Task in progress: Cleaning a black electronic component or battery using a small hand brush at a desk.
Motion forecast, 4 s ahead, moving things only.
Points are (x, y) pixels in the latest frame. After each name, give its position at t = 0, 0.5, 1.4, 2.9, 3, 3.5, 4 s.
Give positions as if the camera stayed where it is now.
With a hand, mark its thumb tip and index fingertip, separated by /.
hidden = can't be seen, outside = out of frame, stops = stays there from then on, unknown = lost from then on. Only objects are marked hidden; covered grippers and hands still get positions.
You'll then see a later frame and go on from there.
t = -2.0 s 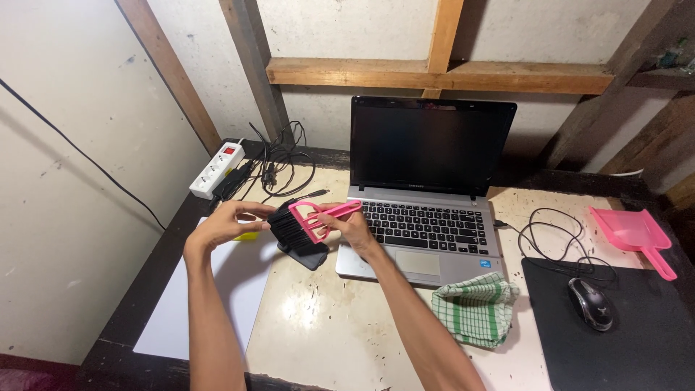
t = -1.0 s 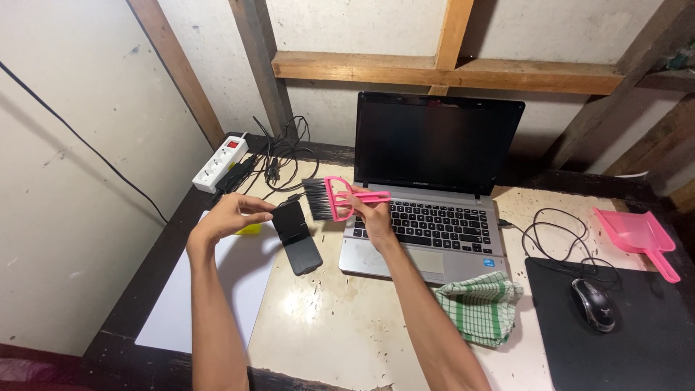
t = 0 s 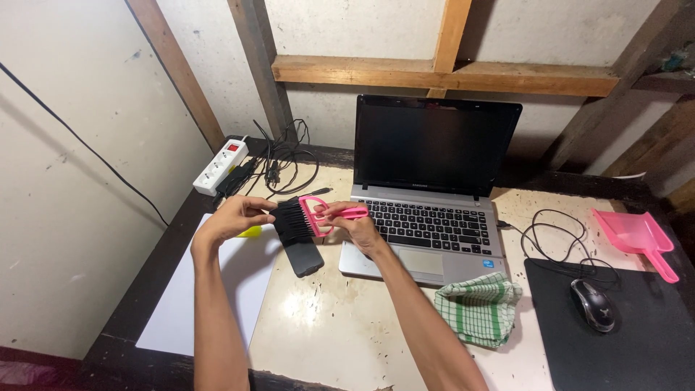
pink hand brush with black bristles: (314, 217) (324, 210) (316, 215) (340, 207) (337, 213) (320, 232) (306, 241)
black folding phone stand: (300, 242) (300, 238) (301, 238) (297, 232) (297, 232) (293, 229) (292, 228)
left hand: (272, 223)/(279, 210) (273, 222)/(279, 208) (269, 208)/(276, 197) (270, 209)/(276, 202) (272, 210)/(277, 202) (274, 204)/(277, 197) (279, 201)/(279, 195)
right hand: (325, 221)/(323, 211) (336, 216)/(335, 207) (324, 219)/(323, 208) (344, 214)/(340, 199) (341, 220)/(335, 208) (324, 237)/(318, 226) (317, 245)/(306, 239)

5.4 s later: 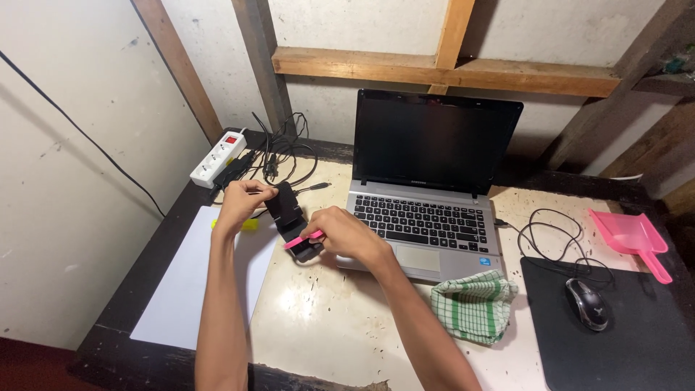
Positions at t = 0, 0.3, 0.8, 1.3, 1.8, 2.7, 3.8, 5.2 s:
pink hand brush with black bristles: (304, 240) (299, 234) (298, 236) (298, 236) (301, 237) (303, 240) (309, 254) (333, 198)
right hand: (316, 238)/(309, 242) (311, 235)/(314, 242) (305, 239)/(301, 242) (305, 244)/(297, 245) (311, 245)/(303, 246) (317, 246)/(310, 246) (317, 254)/(308, 249) (344, 188)/(344, 176)

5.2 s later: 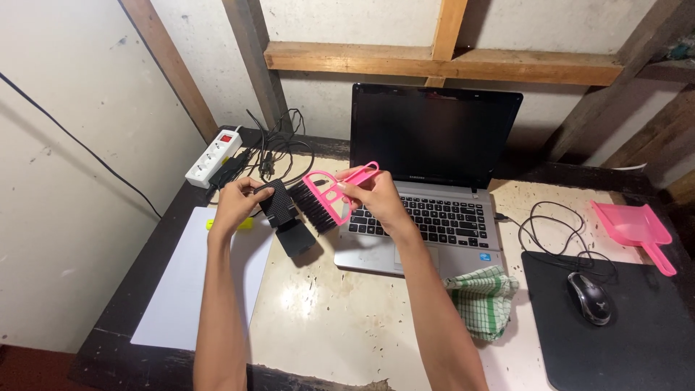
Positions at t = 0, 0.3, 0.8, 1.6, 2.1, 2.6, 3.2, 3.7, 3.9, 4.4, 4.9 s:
pink hand brush with black bristles: (328, 198) (330, 207) (333, 213) (334, 218) (322, 231) (334, 216) (333, 207) (319, 218) (325, 205) (314, 228) (315, 231)
right hand: (339, 188)/(339, 175) (334, 200)/(333, 189) (339, 206)/(335, 194) (338, 209)/(335, 200) (322, 221)/(320, 212) (339, 206)/(337, 197) (339, 200)/(334, 196) (325, 210)/(323, 199) (332, 203)/(328, 195) (321, 221)/(317, 211) (320, 226)/(317, 216)

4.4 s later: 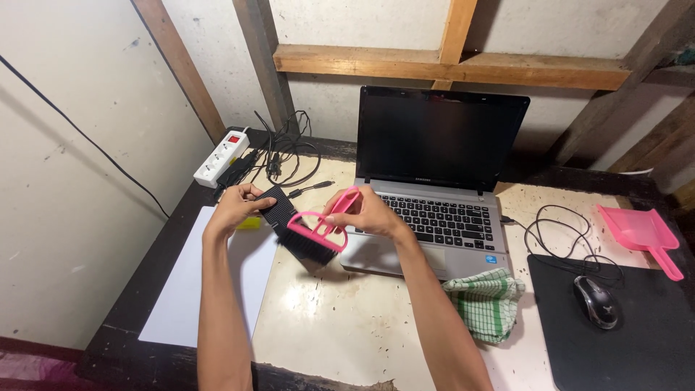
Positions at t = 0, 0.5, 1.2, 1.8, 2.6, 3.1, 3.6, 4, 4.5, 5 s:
pink hand brush with black bristles: (320, 228) (321, 231) (335, 212) (338, 200) (328, 203) (328, 242) (348, 222) (354, 218) stops
black folding phone stand: (286, 220) (287, 221) (286, 220) (284, 216) (283, 208) (287, 206) (291, 223) stops
left hand: (273, 203)/(265, 199) (273, 203)/(264, 198) (267, 201)/(260, 197) (265, 191)/(261, 188) (259, 181)/(254, 182) (260, 181)/(254, 180) (283, 198)/(277, 194) (281, 202)/(275, 200) (278, 205)/(279, 189) (278, 225)/(279, 192)
right hand: (327, 221)/(323, 210) (326, 226)/(322, 216) (343, 205)/(340, 194) (345, 196)/(344, 186) (336, 209)/(330, 202) (333, 242)/(326, 235) (352, 219)/(347, 209) (358, 215)/(355, 203) stops

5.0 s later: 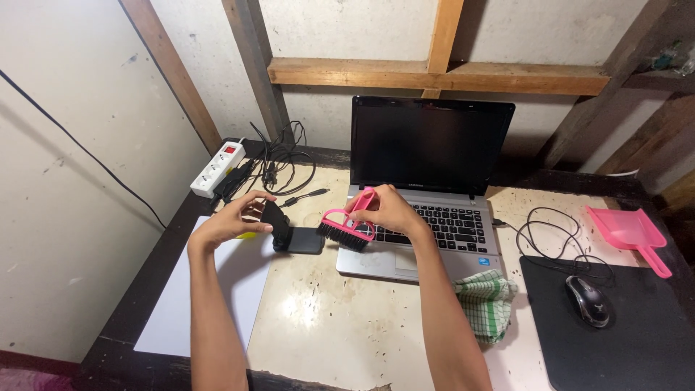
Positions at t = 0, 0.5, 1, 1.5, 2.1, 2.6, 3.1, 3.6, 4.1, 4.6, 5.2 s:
pink hand brush with black bristles: (350, 222) (351, 221) (352, 220) (351, 220) (343, 210) (313, 221) (317, 222) (327, 212) (322, 231) (334, 214) (336, 218)
black folding phone stand: (289, 231) (293, 229) (292, 226) (295, 228) (287, 244) stops
left hand: (273, 233)/(273, 200) (288, 236)/(269, 217) (291, 227)/(269, 211) (294, 225)/(277, 226) (260, 224)/(263, 233) (260, 228)/(264, 239) (260, 232)/(265, 242) (259, 231)/(264, 240) (261, 232)/(265, 240) (262, 229)/(265, 237) (261, 231)/(266, 234)
right hand: (352, 221)/(348, 209) (354, 219)/(349, 208) (356, 217)/(351, 206) (355, 217)/(350, 207) (353, 200)/(352, 190) (320, 209)/(321, 201) (326, 212)/(326, 203) (337, 199)/(339, 191) (327, 225)/(325, 214) (342, 205)/(343, 195) (343, 206)/(343, 198)

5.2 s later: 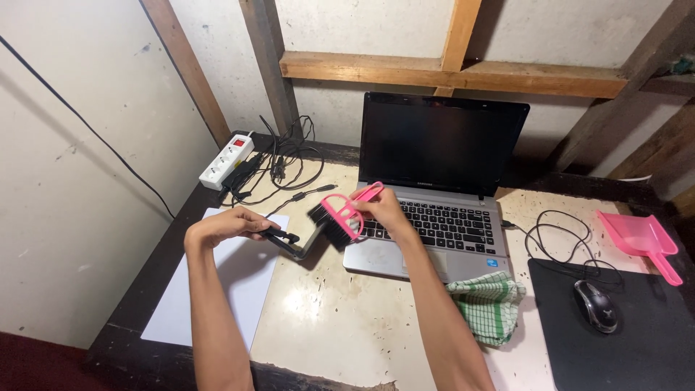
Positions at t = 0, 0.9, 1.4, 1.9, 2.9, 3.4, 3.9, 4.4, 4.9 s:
pink hand brush with black bristles: (344, 215) (366, 197) (351, 217) (347, 219) (346, 210) (353, 204) (343, 216) (346, 204) (342, 215)
left hand: (270, 225)/(275, 228) (265, 228)/(272, 202) (262, 243)/(269, 214) (269, 244)/(268, 222) stops
right hand: (352, 203)/(352, 194) (376, 188)/(379, 183) (355, 205)/(353, 199) (347, 208)/(344, 204) (347, 200)/(349, 196) (356, 196)/(354, 191) (347, 202)/(344, 196) (350, 194)/(349, 191) (341, 203)/(341, 197)

